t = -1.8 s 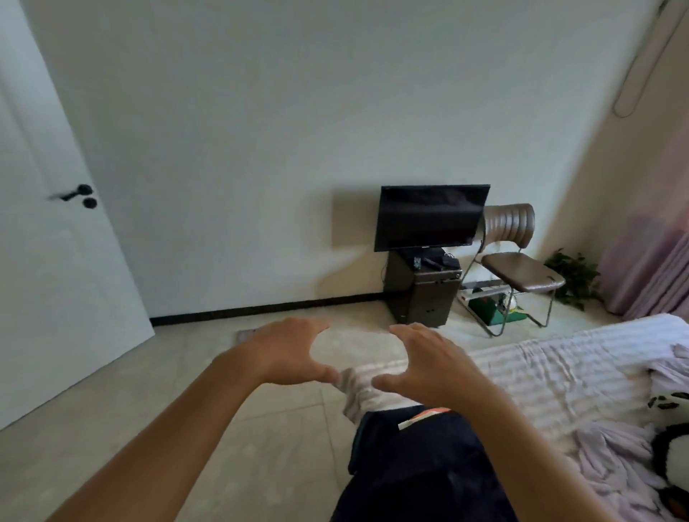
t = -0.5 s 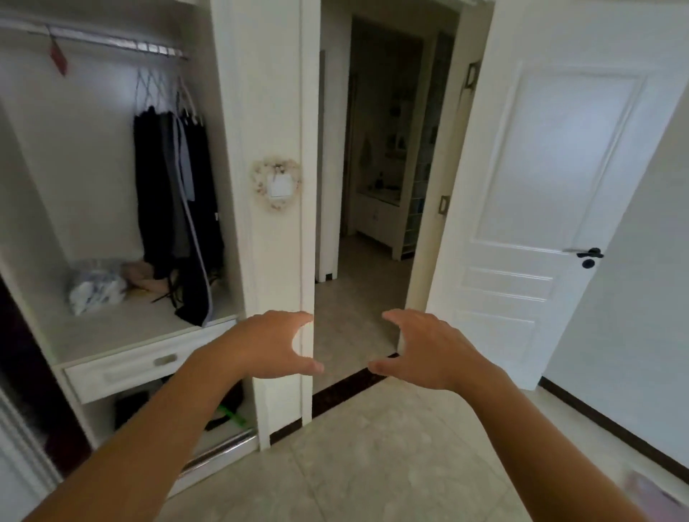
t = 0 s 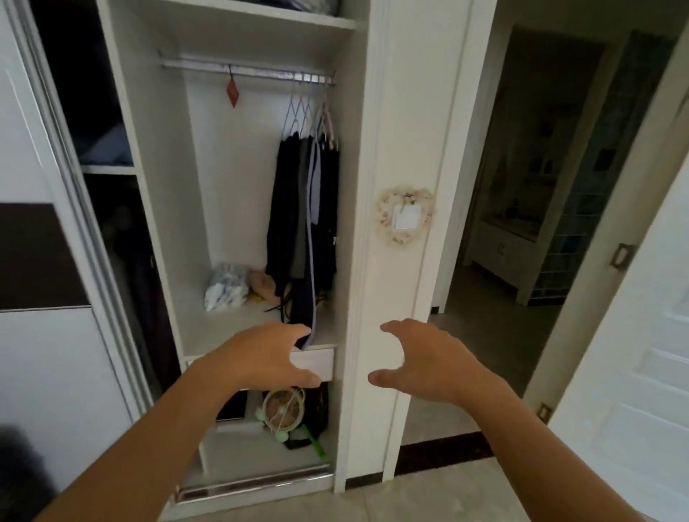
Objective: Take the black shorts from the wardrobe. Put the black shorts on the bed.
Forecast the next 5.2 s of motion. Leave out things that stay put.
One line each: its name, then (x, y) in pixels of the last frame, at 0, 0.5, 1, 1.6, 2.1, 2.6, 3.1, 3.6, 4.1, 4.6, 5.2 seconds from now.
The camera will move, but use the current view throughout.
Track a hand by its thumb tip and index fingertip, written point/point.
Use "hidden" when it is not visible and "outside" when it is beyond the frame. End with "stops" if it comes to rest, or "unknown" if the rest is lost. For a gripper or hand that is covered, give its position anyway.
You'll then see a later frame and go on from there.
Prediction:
black shorts on a light blue hanger: (283, 207) (283, 207) (283, 207) (283, 207) (283, 207) (287, 192) (286, 183) (299, 197) (311, 226) (321, 277) (349, 371)
left hand: (321, 381)/(311, 323) (267, 302)/(263, 265) (241, 244)/(243, 226) (262, 184)/(260, 167) (272, 144)/(269, 131) (265, 142)/(262, 133) (260, 137)/(257, 124) (265, 136)/(261, 127) (283, 138)/(283, 119) (290, 170)/(286, 173) (338, 240)/(332, 240)
right hand: (365, 372)/(378, 317) (296, 291)/(306, 271) (258, 241)/(273, 222) (268, 171)/(281, 158) (276, 117)/(282, 109) (296, 117)/(291, 115) (297, 95)/(291, 99) (307, 113)/(310, 125) (324, 132)/(330, 144) (321, 181)/(331, 196) (384, 277)/(375, 277)

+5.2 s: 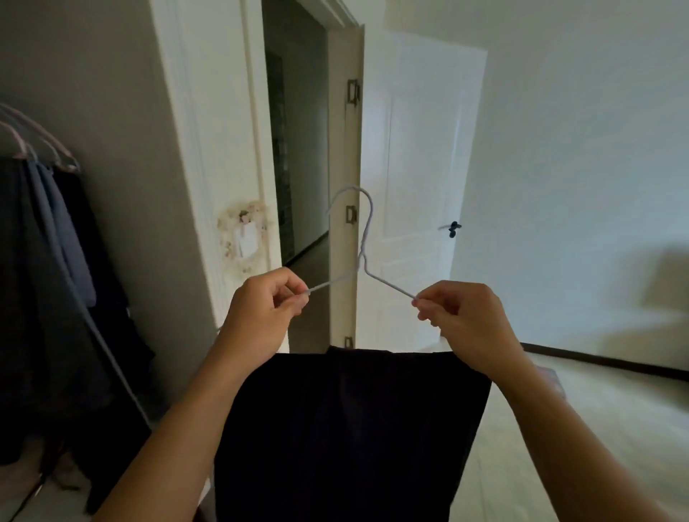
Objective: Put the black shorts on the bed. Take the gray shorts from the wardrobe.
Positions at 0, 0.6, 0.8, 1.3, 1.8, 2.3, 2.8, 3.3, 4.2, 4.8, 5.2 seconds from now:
black shorts on a light blue hanger: (347, 430) (627, 503) outside outside outside outside outside outside outside outside outside
left hand: (306, 295)/(310, 298) (612, 369)/(627, 373) outside outside outside outside outside outside outside outside outside
right hand: (417, 300)/(412, 305) outside outside outside outside outside outside outside outside outside outside

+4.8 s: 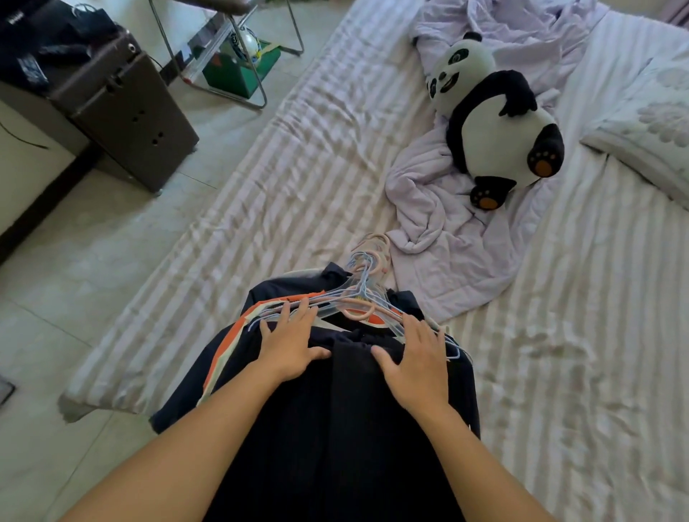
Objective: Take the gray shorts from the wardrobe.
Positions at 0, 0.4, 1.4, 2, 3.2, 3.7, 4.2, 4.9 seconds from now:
black shorts on a light blue hanger: (344, 430) (347, 429) (268, 508) (268, 508) hidden hidden hidden hidden
left hand: (329, 346)/(315, 299) (331, 343)/(316, 308) outside unknown

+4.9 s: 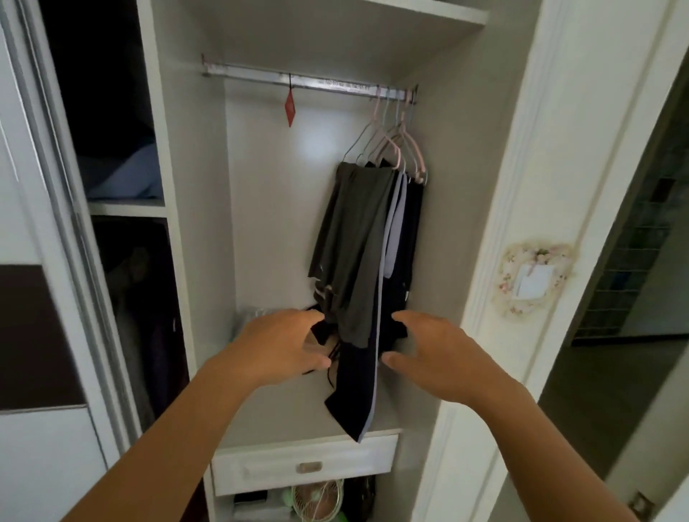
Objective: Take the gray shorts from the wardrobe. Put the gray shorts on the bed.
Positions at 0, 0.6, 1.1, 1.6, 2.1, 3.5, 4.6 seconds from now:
gray shorts on a pink hanger: (355, 242) (355, 242) (355, 242) (360, 234) (356, 234) (387, 291) outside
left hand: (334, 357)/(328, 310) (327, 254)/(325, 219) (352, 200)/(350, 174) (346, 172)/(343, 154) (333, 175)/(329, 158) (362, 179)/(357, 154) (545, 344)/(555, 346)
right hand: (380, 350)/(389, 311) (347, 246)/(361, 219) (357, 174)/(365, 155) (373, 147)/(377, 135) (384, 128)/(385, 122) (434, 181)/(437, 191) outside

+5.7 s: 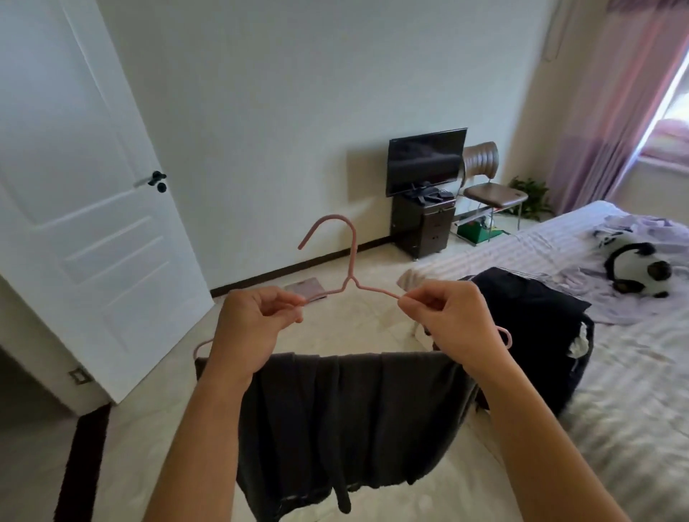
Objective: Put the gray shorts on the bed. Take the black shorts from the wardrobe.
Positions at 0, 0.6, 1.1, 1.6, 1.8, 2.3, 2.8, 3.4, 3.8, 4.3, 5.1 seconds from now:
gray shorts on a pink hanger: (344, 414) (402, 333) (471, 301) (511, 276) (515, 267) (519, 259) (532, 267) (526, 297) (521, 312) (520, 314) (497, 289)
left hand: (302, 309)/(308, 297) (389, 266)/(394, 258) (462, 245)/(468, 239) (503, 237)/(510, 233) (507, 234)/(514, 230) (517, 229)/(524, 224) (535, 235)/(538, 227) (529, 272)/(531, 251) (523, 282)/(525, 270) (524, 283)/(525, 271) (523, 227)/(520, 225)
right hand: (397, 300)/(397, 298) (464, 281)/(460, 279) (527, 260)/(526, 256) (557, 255)/(556, 251) (557, 250)/(556, 245) (560, 239)/(559, 235) (573, 237)/(572, 237) (564, 268)/(562, 268) (554, 282)/(558, 282) (548, 288)/(566, 285) (535, 227)/(539, 229)

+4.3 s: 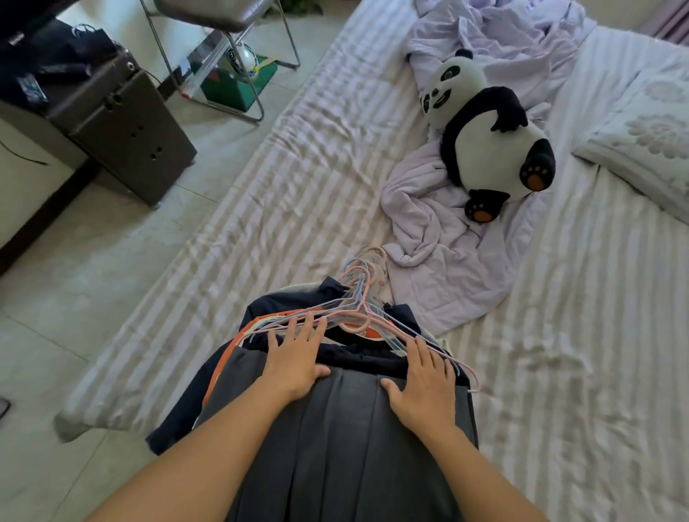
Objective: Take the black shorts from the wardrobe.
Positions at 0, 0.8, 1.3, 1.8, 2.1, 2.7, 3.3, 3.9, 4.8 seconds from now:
gray shorts on a pink hanger: (347, 447) outside outside outside outside hidden hidden hidden hidden
left hand: (329, 363)/(322, 312) (193, 494)/(190, 419) unknown
right hand: (381, 371)/(412, 331) outside/(277, 440) unknown

